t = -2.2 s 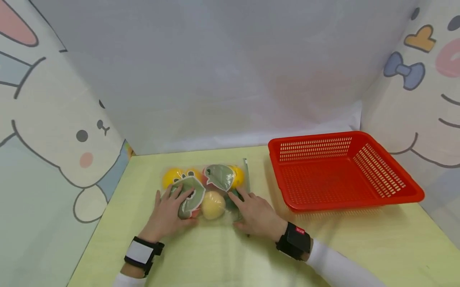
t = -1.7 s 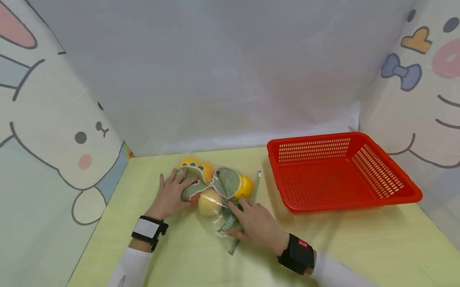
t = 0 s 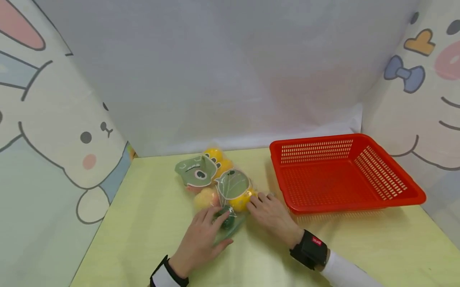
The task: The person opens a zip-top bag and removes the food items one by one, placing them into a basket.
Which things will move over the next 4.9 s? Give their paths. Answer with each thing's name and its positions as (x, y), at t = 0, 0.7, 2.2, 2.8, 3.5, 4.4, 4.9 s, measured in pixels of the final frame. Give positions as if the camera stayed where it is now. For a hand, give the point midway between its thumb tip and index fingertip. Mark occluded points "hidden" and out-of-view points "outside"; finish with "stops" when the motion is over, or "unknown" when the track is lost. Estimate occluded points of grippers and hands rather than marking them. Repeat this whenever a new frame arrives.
clear zip-top bag with green print: (219, 195) (216, 189) (226, 184) (225, 189) (223, 191) (225, 190) (227, 192)
yellow lemon: (243, 199) (239, 193) (245, 189) (248, 199) (253, 203) (249, 196) (246, 193)
dark green lime: (226, 218) hidden (202, 199) hidden hidden hidden (217, 220)
left hand: (235, 226) (237, 222) (208, 185) (234, 203) (266, 191) (247, 196) (233, 202)
right hand: (257, 206) (251, 203) (272, 182) (268, 184) (268, 187) (276, 180) (280, 177)

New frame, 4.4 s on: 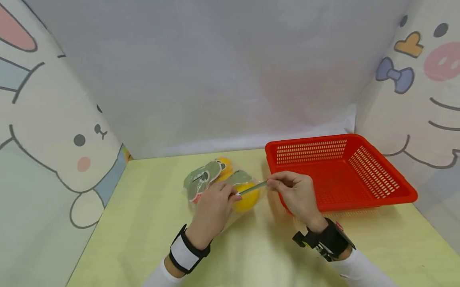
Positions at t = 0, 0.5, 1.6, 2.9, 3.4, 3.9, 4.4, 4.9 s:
clear zip-top bag with green print: (221, 191) (223, 193) (225, 194) (231, 197) stops
yellow lemon: (245, 197) (243, 194) (246, 190) (252, 195) (253, 203) (252, 210) stops
dark green lime: hidden (213, 221) (213, 218) (231, 224) (232, 221) (229, 223) stops
pale yellow-pink peach: hidden hidden (214, 202) (230, 206) (227, 206) stops
left hand: (243, 197) (229, 203) (201, 222) (237, 193) (229, 179) (228, 178) (228, 179) (231, 181)
right hand: (272, 180) (276, 177) (282, 170) (281, 171) (271, 179) (254, 197) (247, 216) (249, 214)

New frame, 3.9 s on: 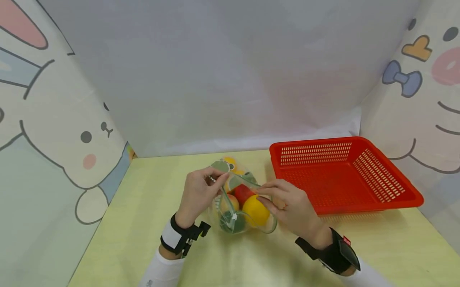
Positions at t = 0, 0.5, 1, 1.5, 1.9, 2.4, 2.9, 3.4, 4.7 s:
yellow lemon: (257, 210) (254, 216) (257, 213) (261, 210) (289, 176) (291, 163) (289, 167) stops
right hand: (259, 197) (251, 216) (253, 215) (261, 213) (290, 181) (292, 165) (288, 168) (290, 162) (237, 208)

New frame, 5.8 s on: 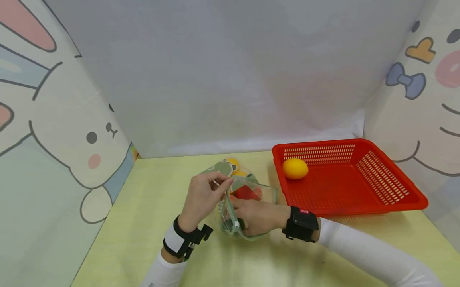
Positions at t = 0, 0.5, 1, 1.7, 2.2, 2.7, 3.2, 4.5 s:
dark green lime: (236, 224) (245, 210) (284, 167) (318, 160) (314, 168) stops
right hand: (238, 226) (246, 213) (286, 171) (318, 163) (314, 170) (307, 163) (269, 190) unknown

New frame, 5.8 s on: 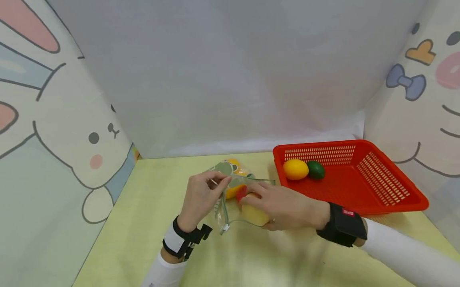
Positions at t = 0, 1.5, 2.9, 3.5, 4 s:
pale yellow-pink peach: (254, 211) (335, 165) hidden (338, 168) (338, 168)
right hand: (255, 216) (332, 168) (308, 165) (261, 209) (244, 210)

